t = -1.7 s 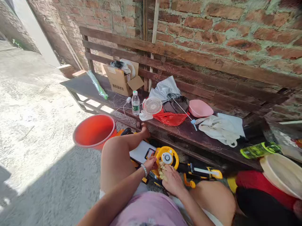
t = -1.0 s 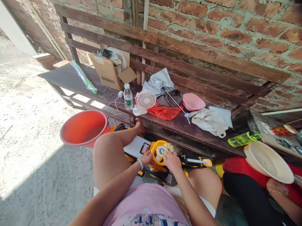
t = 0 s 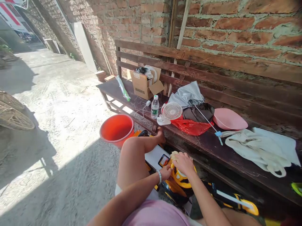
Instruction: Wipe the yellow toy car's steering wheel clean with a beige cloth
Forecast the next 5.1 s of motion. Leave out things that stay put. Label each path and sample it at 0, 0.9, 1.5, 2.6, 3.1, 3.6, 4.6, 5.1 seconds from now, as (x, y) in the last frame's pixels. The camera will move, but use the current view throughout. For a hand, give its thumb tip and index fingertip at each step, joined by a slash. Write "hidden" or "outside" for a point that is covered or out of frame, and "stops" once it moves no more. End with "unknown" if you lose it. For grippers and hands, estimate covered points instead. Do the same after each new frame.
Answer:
beige cloth: (175, 159) (175, 163) (178, 182) (186, 155) (185, 161) (183, 168) (191, 176) (178, 154)
right hand: (175, 161)/(175, 159) (175, 173)/(176, 161) (179, 195)/(174, 186) (187, 162)/(187, 159) unknown

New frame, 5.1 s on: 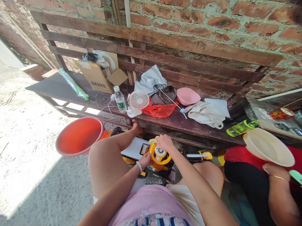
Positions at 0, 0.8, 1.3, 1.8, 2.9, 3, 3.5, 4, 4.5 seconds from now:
beige cloth: (154, 140) (166, 157) (158, 146) (151, 150) (161, 143) (164, 143) (165, 160) (149, 153) (165, 156)
right hand: (158, 143)/(156, 140) (161, 166)/(162, 163) (158, 150)/(159, 144) (152, 161)/(151, 154) (166, 148)/(163, 143) (166, 150)/(166, 143) (162, 167)/(163, 164) (152, 163)/(151, 156) (168, 160)/(166, 154)

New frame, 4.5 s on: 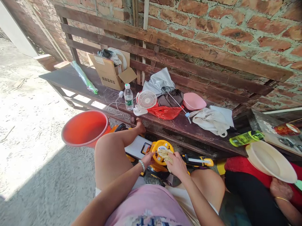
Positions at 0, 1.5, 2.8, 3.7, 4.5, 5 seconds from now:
beige cloth: (167, 156) (157, 145) (163, 160) (160, 159) (159, 140) (158, 149)
right hand: (169, 161)/(168, 155) (160, 154)/(159, 143) (164, 166)/(163, 163) (163, 170)/(159, 163) (163, 145)/(162, 140) unknown

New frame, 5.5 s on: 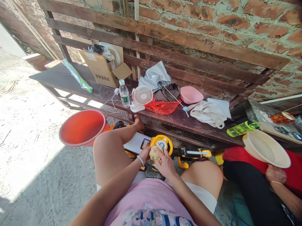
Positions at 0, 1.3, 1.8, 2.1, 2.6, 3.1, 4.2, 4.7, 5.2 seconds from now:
beige cloth: (155, 154) (170, 135) (162, 153) (156, 167) (154, 136) (159, 134) (153, 136) (154, 154) (168, 154)
right hand: (158, 160)/(156, 147) (171, 141)/(171, 137) unknown

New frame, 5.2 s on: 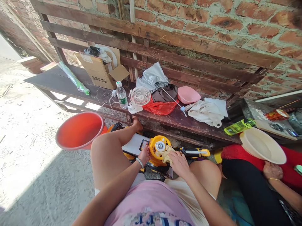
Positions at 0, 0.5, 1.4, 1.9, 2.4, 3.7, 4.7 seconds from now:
beige cloth: (167, 155) (156, 139) (171, 144) (161, 155) (157, 138) (153, 140) (169, 151)
right hand: (173, 161)/(167, 155) (149, 149)/(147, 147) (170, 152)/(170, 150) (155, 163)/(155, 159) (151, 146)/(150, 142) (150, 149)/(148, 147) (165, 158)/(166, 154)

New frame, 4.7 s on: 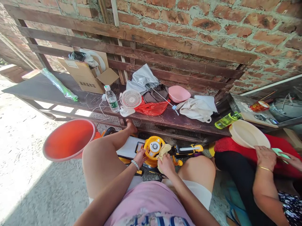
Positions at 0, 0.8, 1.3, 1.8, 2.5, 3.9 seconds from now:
beige cloth: (164, 151) (178, 144) (191, 144) (177, 144) (185, 146) (176, 145)
left hand: (146, 150)/(147, 148) (146, 152)/(146, 151) (146, 151)/(145, 151) (148, 159)/(153, 149) (146, 160)/(153, 149) (146, 160)/(154, 149)
right hand: (161, 158)/(162, 154) (182, 144)/(181, 146) (189, 144)/(189, 145) (180, 146)/(178, 147) (186, 143)/(185, 146) (180, 142)/(180, 144)

